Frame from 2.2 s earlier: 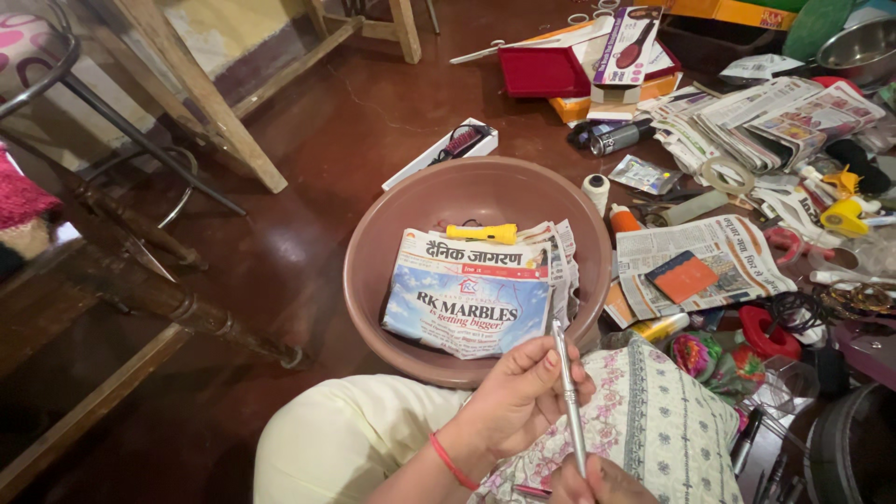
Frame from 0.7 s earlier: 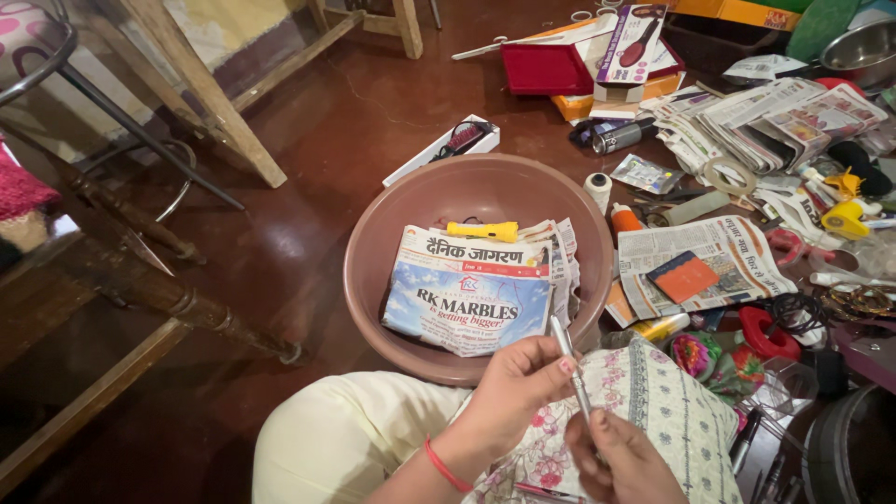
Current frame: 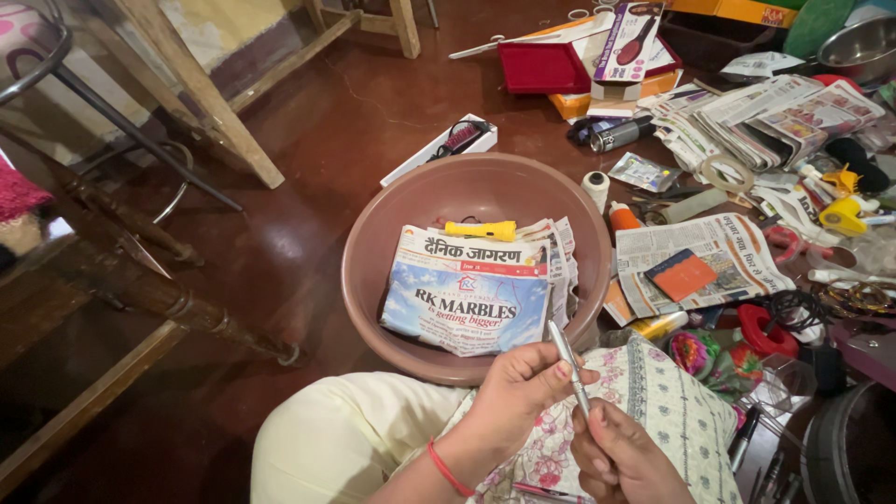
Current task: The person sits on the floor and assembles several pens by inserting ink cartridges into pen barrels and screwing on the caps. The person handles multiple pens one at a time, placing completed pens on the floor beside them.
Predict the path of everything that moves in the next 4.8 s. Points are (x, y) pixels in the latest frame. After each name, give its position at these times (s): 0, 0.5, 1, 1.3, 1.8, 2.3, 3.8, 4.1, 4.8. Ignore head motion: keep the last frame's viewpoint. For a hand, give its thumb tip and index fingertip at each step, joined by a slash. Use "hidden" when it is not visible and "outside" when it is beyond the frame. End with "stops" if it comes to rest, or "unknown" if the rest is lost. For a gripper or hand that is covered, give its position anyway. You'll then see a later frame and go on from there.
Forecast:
silver pen: (573, 375) (564, 378) (568, 392) (560, 389) (557, 387) (556, 391) (559, 391) (565, 391) (618, 404)
left hand: (568, 365)/(580, 366) (553, 348)/(572, 367) (546, 335)/(564, 325) (552, 339)/(562, 328) (557, 344)/(563, 331) (553, 349)/(565, 336) (540, 345)/(550, 341) (546, 346)/(555, 341) (586, 416)/(587, 400)
right hand: (599, 411)/(581, 430) (574, 414)/(564, 433) (595, 405)/(555, 433) (572, 416)/(556, 431) (560, 424)/(557, 432) (562, 427)/(553, 437) (578, 427)/(571, 428) (583, 419)/(571, 428) (635, 416)/(631, 403)

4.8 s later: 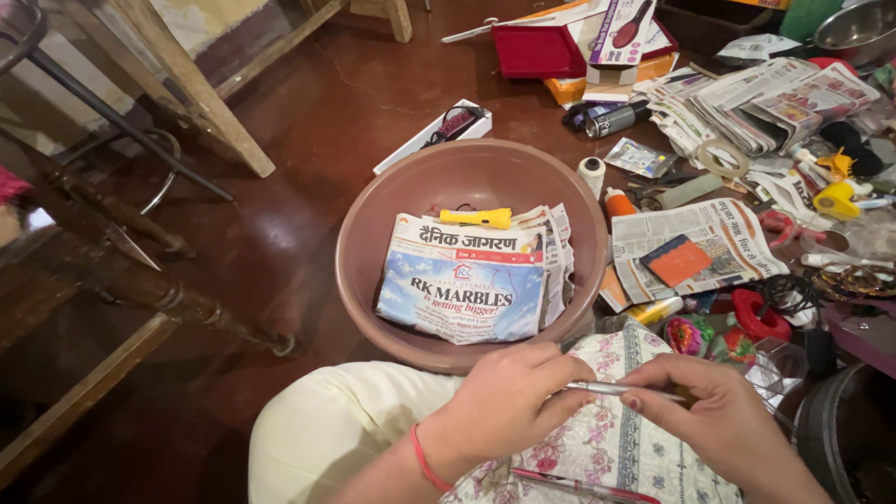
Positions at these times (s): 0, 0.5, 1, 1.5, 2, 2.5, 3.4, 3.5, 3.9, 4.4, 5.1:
silver pen: (616, 389) (627, 372) (626, 360) (619, 356) (627, 387) (614, 354) (627, 364) (612, 354) (598, 343) (613, 353) (618, 360)
left hand: (585, 402)/(585, 386) (594, 396)/(587, 374) (597, 386)/(592, 373) (592, 381)/(576, 375) (598, 424)/(594, 439) (591, 378)/(576, 374) (601, 394)/(601, 412) (590, 377)/(575, 384) (573, 365)/(562, 362) (558, 353)/(581, 396) (567, 384)/(564, 398)
right hand: (633, 401)/(629, 388) (661, 375)/(643, 354) (654, 357)/(639, 345) (646, 344)/(636, 344) (639, 370)/(623, 375) (624, 346)/(608, 344) (633, 359)/(619, 359) (620, 350)/(608, 350) (605, 336)/(594, 339) (640, 342)/(621, 343) (635, 354)/(620, 351)

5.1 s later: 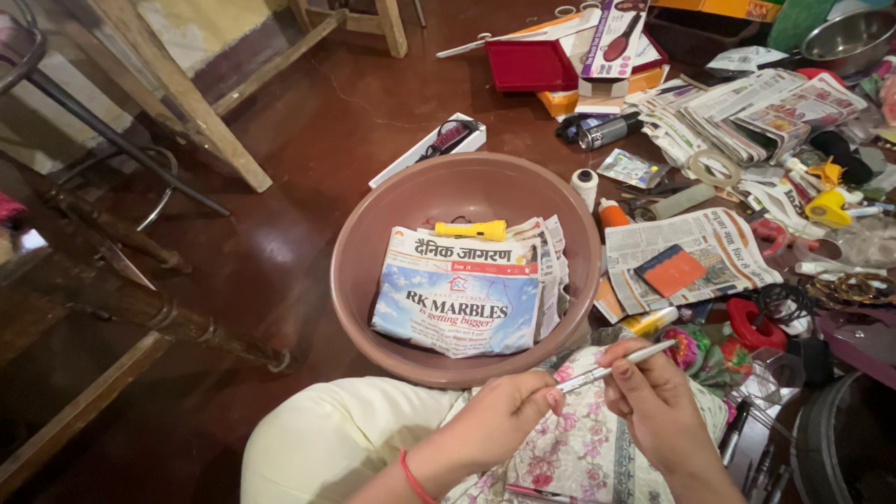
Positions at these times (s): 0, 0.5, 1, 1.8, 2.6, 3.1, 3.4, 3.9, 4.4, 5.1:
silver pen: (605, 371) (605, 375) (642, 402) outside (817, 463) stops
left hand: (555, 396)/(552, 410) (553, 396)/(545, 377) (553, 430)/(554, 454) (522, 471)/(532, 455) (521, 471)/(534, 450) (523, 469)/(540, 450) (524, 470)/(537, 453) (533, 477)/(544, 454) (534, 481)/(543, 462) (531, 484)/(541, 465)
right hand: (623, 365)/(608, 362) (622, 364)/(606, 364) (614, 395)/(598, 394) (752, 492)/outside (848, 487)/(773, 464) outside outside/(774, 493) outside outside outside

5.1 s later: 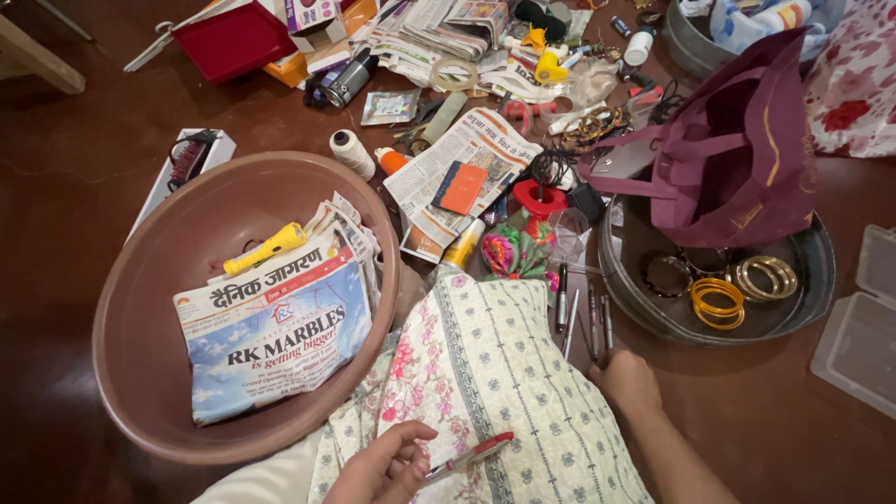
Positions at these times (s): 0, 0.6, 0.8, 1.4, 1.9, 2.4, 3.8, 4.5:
clear pen with dark tip: (606, 325) (606, 325) (606, 325) (606, 325) (575, 322) outside (8, 367) (22, 363)
left hand: (425, 465)/(429, 439) (435, 441)/(439, 407) (449, 420)/(454, 379) (457, 484)/(484, 436) (409, 415)/(422, 391) (304, 346)/(321, 323) (204, 316)/(205, 336) (206, 315)/(207, 331)
right hand: (593, 368)/(601, 367) (582, 354)/(577, 354) (491, 401)/(493, 396) (597, 328)/(610, 329) (587, 308)/(582, 312) (377, 345)/(376, 360) (301, 300)/(303, 321) (305, 309)/(300, 320)

